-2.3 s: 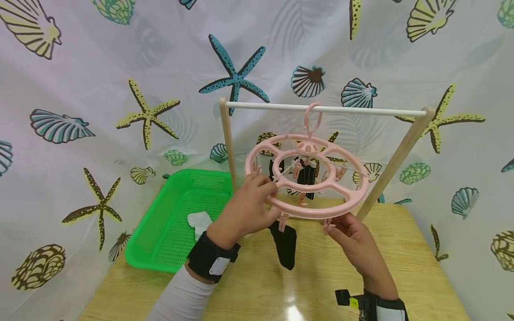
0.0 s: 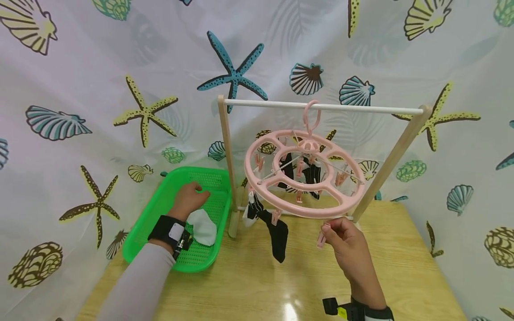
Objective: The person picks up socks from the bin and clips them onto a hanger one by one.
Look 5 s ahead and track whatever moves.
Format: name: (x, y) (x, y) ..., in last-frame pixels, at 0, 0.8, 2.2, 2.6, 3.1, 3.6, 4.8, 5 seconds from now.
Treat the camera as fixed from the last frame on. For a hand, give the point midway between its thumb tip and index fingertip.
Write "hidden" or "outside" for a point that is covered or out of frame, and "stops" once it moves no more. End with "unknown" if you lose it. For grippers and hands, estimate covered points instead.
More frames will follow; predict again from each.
white sock: (202, 227) (206, 230) (217, 198) (231, 196) (262, 234) (303, 263) (314, 258) (314, 258)
left hand: (209, 189) (206, 212) (214, 183) (224, 191) (258, 227) (299, 246) (306, 240) (307, 240)

